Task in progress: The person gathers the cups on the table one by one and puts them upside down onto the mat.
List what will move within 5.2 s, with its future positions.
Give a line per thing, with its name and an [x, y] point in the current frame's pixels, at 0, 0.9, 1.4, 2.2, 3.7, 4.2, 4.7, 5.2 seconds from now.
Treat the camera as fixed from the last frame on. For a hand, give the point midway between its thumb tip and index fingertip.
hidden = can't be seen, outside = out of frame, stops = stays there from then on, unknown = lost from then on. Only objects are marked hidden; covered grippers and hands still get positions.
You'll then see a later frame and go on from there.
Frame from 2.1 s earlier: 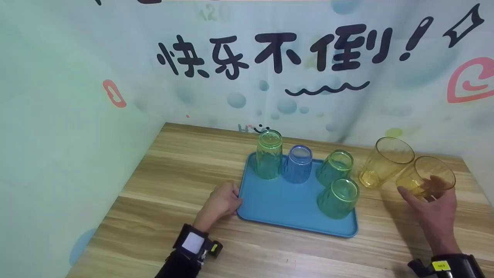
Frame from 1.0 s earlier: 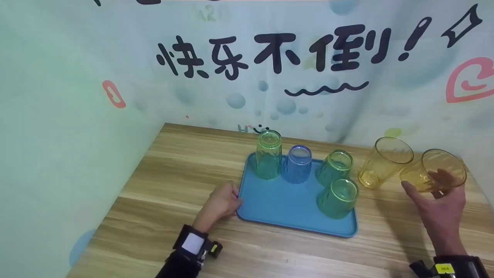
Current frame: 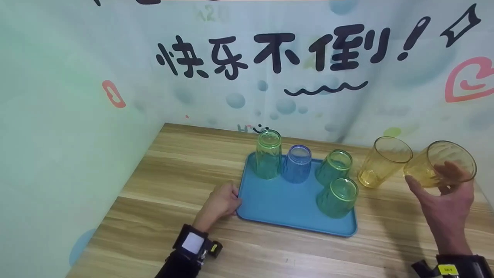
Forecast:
short amber cup: [441, 165] [441, 163] [433, 162] [421, 162] [393, 162] [382, 164] [375, 165] [369, 165]
right hand: [425, 164] [423, 162] [416, 162] [409, 163] [388, 167] [379, 170] [373, 173] [367, 173]

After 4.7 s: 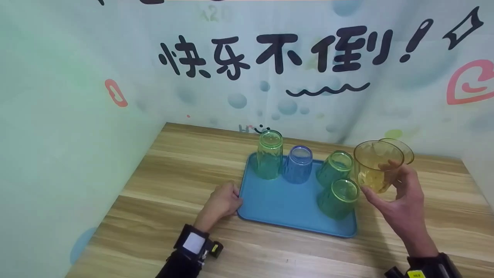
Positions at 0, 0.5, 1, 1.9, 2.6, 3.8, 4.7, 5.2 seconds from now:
short amber cup: [377, 166] [371, 166] [365, 168] [350, 170] [344, 172] [332, 174] [322, 180] [318, 184]
right hand: [374, 175] [368, 174] [364, 173] [353, 174] [349, 176] [341, 177] [335, 177] [329, 177]

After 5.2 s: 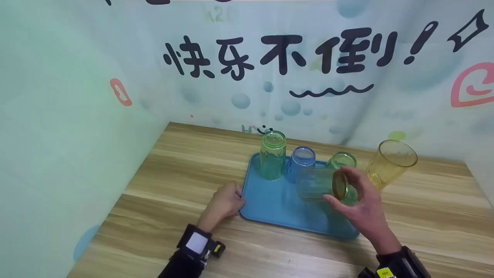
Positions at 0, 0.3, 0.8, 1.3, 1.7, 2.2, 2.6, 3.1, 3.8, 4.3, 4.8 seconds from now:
short amber cup: [321, 185] [320, 186] [317, 187] [314, 189] [310, 193] stops
right hand: [332, 178] [329, 177] [325, 176] [318, 177] [311, 180] [309, 178] [306, 179] [304, 179] [304, 179] [306, 177] [318, 170]

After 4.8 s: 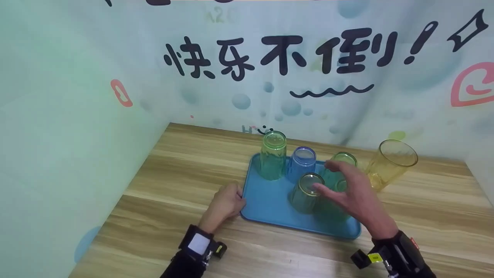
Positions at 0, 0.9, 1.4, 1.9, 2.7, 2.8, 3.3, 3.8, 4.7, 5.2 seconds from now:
right hand: [318, 170] [349, 157] [362, 156] [377, 154] [401, 152] [404, 152] [410, 153] [401, 160] [385, 169] [379, 169]

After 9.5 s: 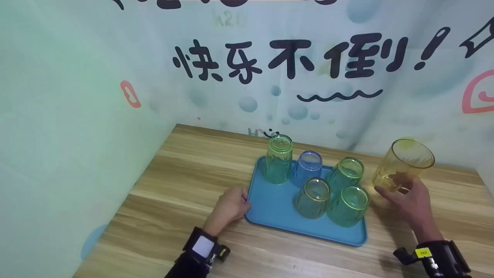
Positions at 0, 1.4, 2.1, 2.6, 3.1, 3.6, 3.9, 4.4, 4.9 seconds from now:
tall amber cup: [403, 165] [400, 157] [397, 154] [395, 153] [389, 152] [383, 152] [376, 152] [367, 153] [360, 153]
right hand: [384, 176] [380, 171] [375, 169] [373, 169] [369, 170] [364, 170] [360, 170] [355, 170] [350, 169]

